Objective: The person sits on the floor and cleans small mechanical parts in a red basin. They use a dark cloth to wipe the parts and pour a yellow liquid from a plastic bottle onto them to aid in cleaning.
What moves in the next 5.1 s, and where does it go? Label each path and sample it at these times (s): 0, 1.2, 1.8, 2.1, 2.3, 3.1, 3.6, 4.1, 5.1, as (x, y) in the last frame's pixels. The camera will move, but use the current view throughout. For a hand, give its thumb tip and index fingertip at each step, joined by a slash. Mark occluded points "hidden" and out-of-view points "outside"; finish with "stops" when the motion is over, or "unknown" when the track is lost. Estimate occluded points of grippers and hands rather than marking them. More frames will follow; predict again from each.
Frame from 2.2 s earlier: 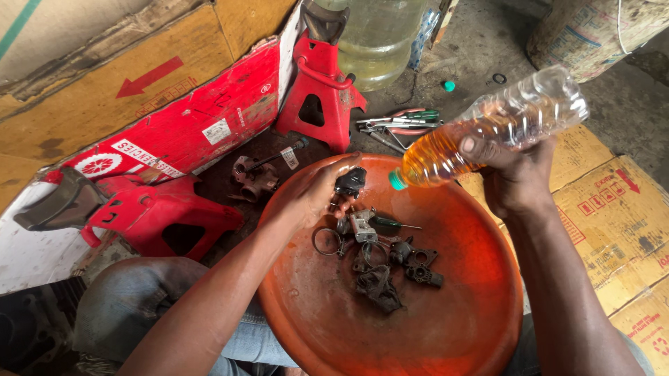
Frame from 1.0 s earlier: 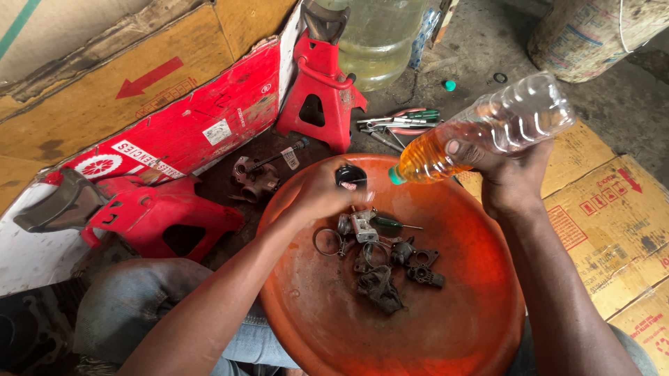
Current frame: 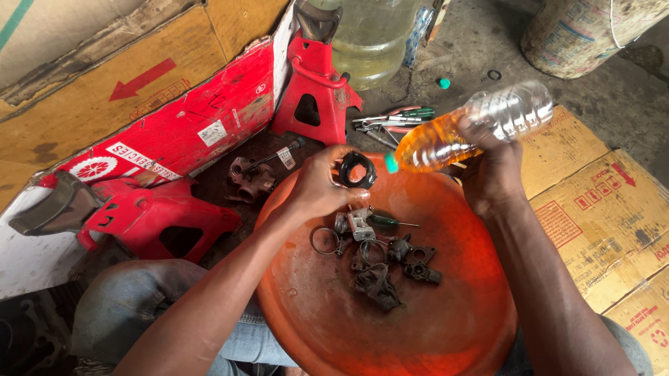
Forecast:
plastic bottle of yellow liquid: (469, 128) (371, 125) (410, 134) stops
black ring-shaped rubber sleeve: (355, 171) (338, 178) (336, 190) (343, 197) (348, 201) (452, 178) (433, 156) (460, 162) (581, 186)
silver carburetor body: (359, 225) (359, 225) (359, 225) (359, 225) (359, 225) (359, 225) (359, 225) (366, 230) (378, 240)
left hand: (365, 196)/(358, 156) (355, 198)/(359, 160) (355, 203)/(360, 168) (351, 198)/(355, 181) (344, 208)/(351, 183) (436, 190)/(454, 155) (417, 169)/(422, 150) (401, 181)/(399, 171) (352, 249)/(367, 226)
right hand: (462, 125)/(463, 118) (390, 105)/(371, 113) (427, 137)/(418, 154) (479, 135)/(470, 152) (488, 122)/(478, 139) (456, 130)/(464, 135) (443, 142)/(448, 139) (430, 142)/(433, 140) (430, 229)/(423, 222)

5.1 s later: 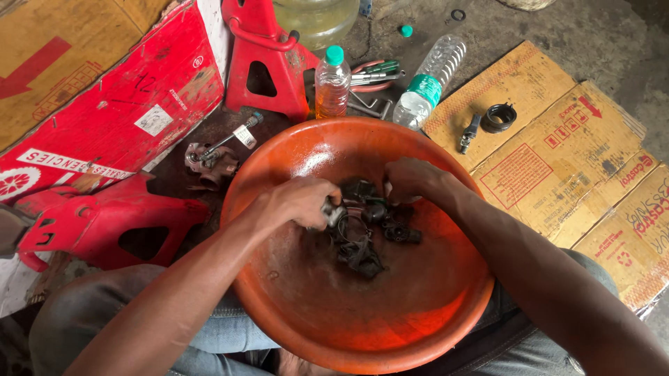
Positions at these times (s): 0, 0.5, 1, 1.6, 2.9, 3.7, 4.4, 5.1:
dark cloth: (359, 256) (359, 256) (359, 256) (370, 198) (343, 190) (339, 180) (340, 176) (333, 174)
silver carburetor body: (333, 214) (330, 229) stops
left hand: (318, 228)/(334, 205) (374, 226)/(366, 205) (338, 178)/(344, 175) (339, 164)/(337, 174) (326, 153)/(342, 163) (333, 174)/(342, 174) (332, 163)/(340, 167) (327, 168)/(330, 165)
right hand: (397, 203)/(391, 196) (418, 223)/(421, 218) (380, 255)/(375, 234) (391, 185)/(373, 179) (352, 197)/(338, 179) (344, 175)/(348, 169) (338, 196)/(341, 156) (351, 185)/(343, 163)

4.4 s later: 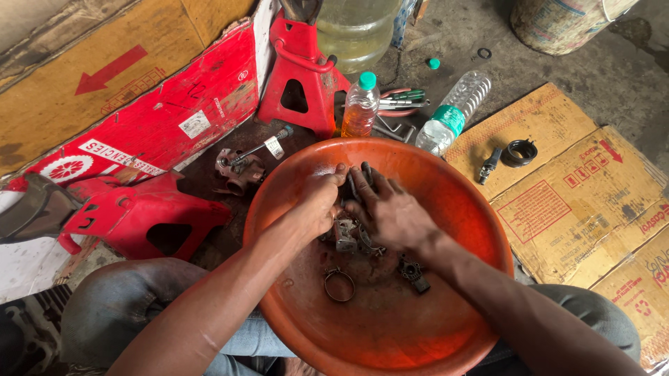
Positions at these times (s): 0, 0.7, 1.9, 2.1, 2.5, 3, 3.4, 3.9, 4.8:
dark cloth: (362, 184) (354, 181) (351, 188) (351, 193) (356, 195) (350, 193) (354, 196) (357, 188) (381, 177)
left hand: (345, 169)/(352, 173) (339, 175)/(343, 171) (347, 159)/(361, 188) (346, 147)/(359, 185) (352, 152)/(351, 173) (333, 142)/(339, 162) (346, 150)/(336, 161) (353, 151)/(336, 173) (351, 183)/(350, 187)
right hand: (353, 203)/(356, 163) (365, 193)/(358, 170) (363, 210)/(344, 182) (363, 206)/(349, 173) (353, 184)/(361, 197) (349, 206)/(361, 195) (355, 177)/(352, 205) (358, 171)/(361, 195) (384, 193)/(376, 176)

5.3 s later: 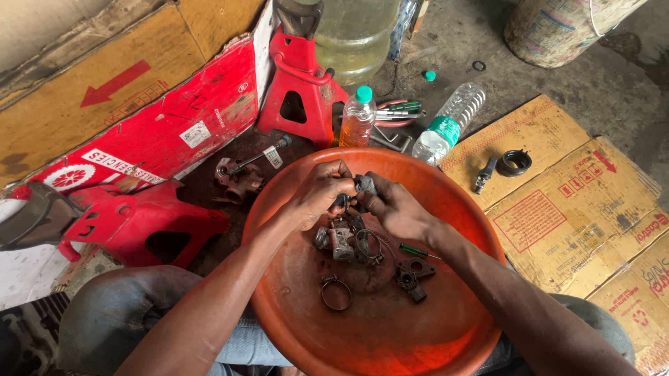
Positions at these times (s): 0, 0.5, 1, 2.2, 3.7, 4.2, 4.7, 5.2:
dark cloth: (366, 186) (372, 181) (386, 184) (373, 186) (375, 193) (380, 186) (383, 186) (382, 213)
left hand: (354, 191)/(349, 188) (358, 195)/(350, 179) (356, 199)/(355, 182) (356, 204)/(346, 189) (355, 204)/(350, 181) (359, 202)/(356, 189) (353, 202)/(349, 193) (346, 164)/(355, 174)
right hand: (363, 196)/(359, 192) (368, 187)/(365, 187) (377, 180)/(375, 186) (359, 193)/(358, 182) (364, 190)/(356, 185) (372, 178)/(368, 167) (375, 192)/(371, 182) (377, 227)/(371, 209)

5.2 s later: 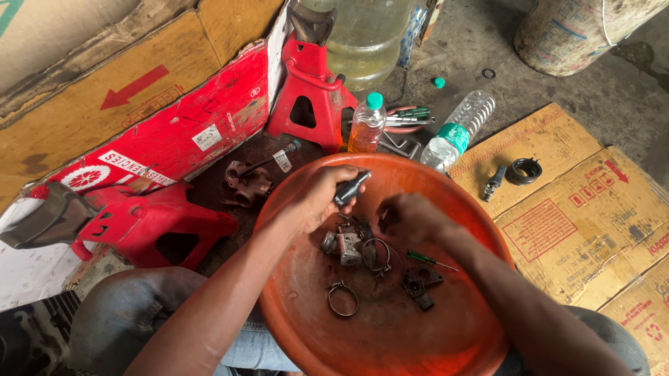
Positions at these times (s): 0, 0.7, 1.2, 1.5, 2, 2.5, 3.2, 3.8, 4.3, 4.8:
dark cloth: (389, 217) (373, 200) (372, 199) (370, 200) (364, 199) (370, 199) (378, 190) (362, 205) (366, 202) (355, 201)
left hand: (354, 168)/(363, 178) (356, 177)/(361, 181) (347, 172)/(351, 175) (342, 170)/(345, 178) (347, 160)/(351, 173) (348, 169)/(349, 177) (341, 170)/(341, 171) (324, 177)/(334, 174) (326, 170)/(334, 166) (334, 186)/(347, 178)
right hand: (384, 231)/(379, 214) (379, 208)/(357, 199) (376, 205)/(361, 194) (372, 205)/(362, 197) (367, 207)/(358, 196) (373, 197)/(364, 188) (373, 193)/(369, 183) (357, 205)/(352, 194) (368, 209)/(363, 198) (361, 207)/(355, 194)

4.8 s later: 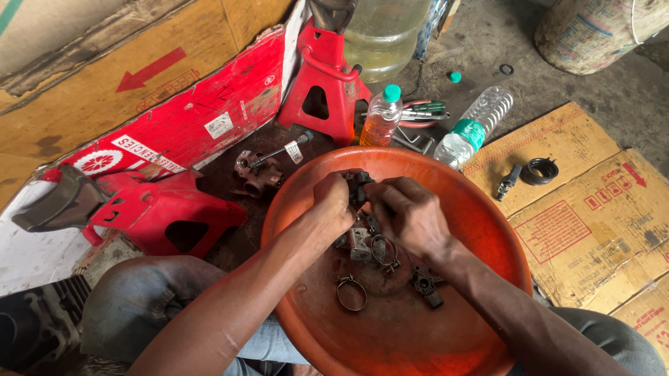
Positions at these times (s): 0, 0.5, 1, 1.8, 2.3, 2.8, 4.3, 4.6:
plastic bottle of yellow liquid: (382, 118) (382, 118) (382, 118) (382, 118) (382, 118) (422, 125) (489, 134) (487, 134)
dark cloth: (371, 195) (408, 196) (387, 217) (403, 220) (405, 243) stops
left hand: (346, 179)/(359, 171) (340, 169)/(350, 167) (357, 171)/(358, 178) (357, 166)/(364, 180) (351, 157)/(360, 169) (364, 170)/(363, 172) (381, 186)/(378, 190) (377, 181)/(377, 191)
right hand: (375, 201)/(370, 188) (402, 194)/(397, 188) (394, 225)/(386, 217) (405, 220)/(392, 217) (415, 110)/(386, 131) (433, 128)/(428, 126) (457, 154)/(474, 122) (458, 153)/(474, 123)

